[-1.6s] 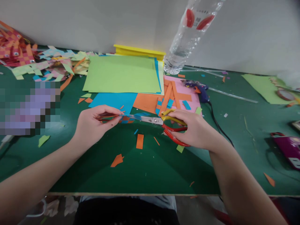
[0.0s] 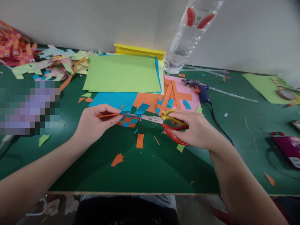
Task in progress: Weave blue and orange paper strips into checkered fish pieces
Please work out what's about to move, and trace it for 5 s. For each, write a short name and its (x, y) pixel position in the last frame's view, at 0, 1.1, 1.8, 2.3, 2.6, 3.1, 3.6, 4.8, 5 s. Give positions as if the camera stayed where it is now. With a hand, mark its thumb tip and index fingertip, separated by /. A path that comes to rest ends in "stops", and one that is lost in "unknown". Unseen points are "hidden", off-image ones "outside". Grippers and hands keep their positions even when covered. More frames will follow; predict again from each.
scissors with red and yellow handles: (162, 121) (163, 120) (181, 101) (174, 103) (171, 106) (168, 108) (166, 111) (162, 120) (162, 122)
blue and orange woven paper fish: (127, 118) (127, 117) (126, 117) (130, 124) stops
left hand: (121, 117)/(119, 115) (121, 116)/(118, 115) (122, 119)/(125, 118) (132, 143)/(133, 127) (131, 140)/(134, 127) (132, 138)/(134, 127) (130, 130)/(135, 126) (131, 130)/(132, 128) (130, 131)/(132, 124)
right hand: (170, 128)/(164, 121) (169, 131)/(166, 119) (176, 116)/(182, 102) (176, 116)/(177, 104) (174, 118)/(174, 105) (172, 117)/(171, 107) (172, 118)/(169, 108) (170, 123)/(166, 112) (169, 125)/(164, 114)

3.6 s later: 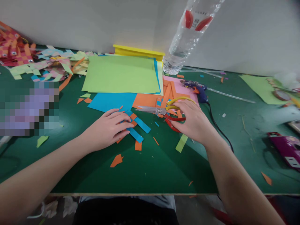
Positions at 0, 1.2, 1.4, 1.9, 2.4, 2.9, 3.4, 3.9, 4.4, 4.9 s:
scissors with red and yellow handles: (165, 112) (161, 120) (161, 123) (159, 124) (159, 124) (158, 124) (158, 124) (159, 124) (160, 124) (161, 126)
right hand: (171, 119)/(168, 108) (169, 124)/(165, 112) (168, 126)/(163, 115) (166, 129)/(161, 117) (166, 130)/(160, 117) (167, 129)/(159, 118) (167, 127)/(159, 118) (167, 127)/(159, 118) (166, 130)/(161, 119) (168, 132)/(163, 120)

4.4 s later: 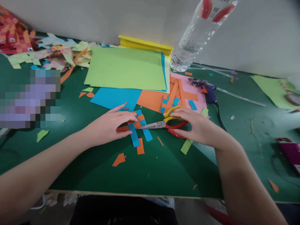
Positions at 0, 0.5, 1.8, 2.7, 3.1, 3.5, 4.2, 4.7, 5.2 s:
scissors with red and yellow handles: (165, 124) (167, 126) (172, 124) (166, 124) stops
left hand: (133, 131)/(138, 124) (133, 132)/(138, 123) (132, 130)/(137, 130) (134, 131)/(137, 126) stops
right hand: (173, 130)/(167, 119) (174, 132)/(169, 120) (178, 130)/(175, 120) (174, 131)/(167, 118) stops

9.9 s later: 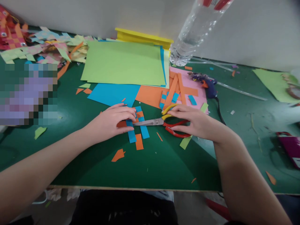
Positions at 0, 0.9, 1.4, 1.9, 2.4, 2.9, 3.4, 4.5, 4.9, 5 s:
scissors with red and yellow handles: (163, 121) (163, 121) (166, 121) (174, 115) (174, 111) (174, 107) (165, 120) stops
left hand: (135, 129)/(135, 123) (135, 129)/(135, 124) (135, 130)/(135, 124) (132, 130)/(136, 126) (131, 127)/(136, 123) (133, 125)/(132, 110) (131, 120)/(132, 108) (132, 119)/(132, 114) stops
right hand: (171, 129)/(163, 117) (171, 129)/(164, 118) (174, 130)/(167, 119) (179, 124)/(176, 112) (178, 120)/(178, 108) (177, 117)/(179, 105) (172, 126)/(167, 116) (171, 128)/(164, 116) stops

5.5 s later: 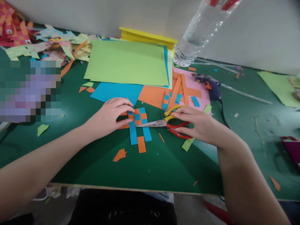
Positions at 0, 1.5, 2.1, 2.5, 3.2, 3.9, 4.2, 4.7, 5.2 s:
scissors with red and yellow handles: (166, 123) (181, 102) (182, 102) stops
blue and orange woven paper fish: (137, 120) (136, 121) (136, 120) (134, 118) (134, 114) (143, 126) stops
left hand: (134, 119)/(134, 114) (132, 129)/(131, 131) (135, 126)/(137, 110) (132, 120)/(136, 104) (132, 112)/(130, 99) (141, 125)/(139, 112) (140, 124)/(139, 112) (141, 124)/(139, 113) (143, 135)/(144, 124)
right hand: (175, 129)/(166, 119) (186, 110)/(185, 101) (186, 109)/(185, 100) (186, 111)/(188, 102) (161, 126)/(162, 106) (149, 134)/(150, 122) (150, 134)/(150, 123) (150, 134)/(149, 122) (149, 134)/(151, 123)

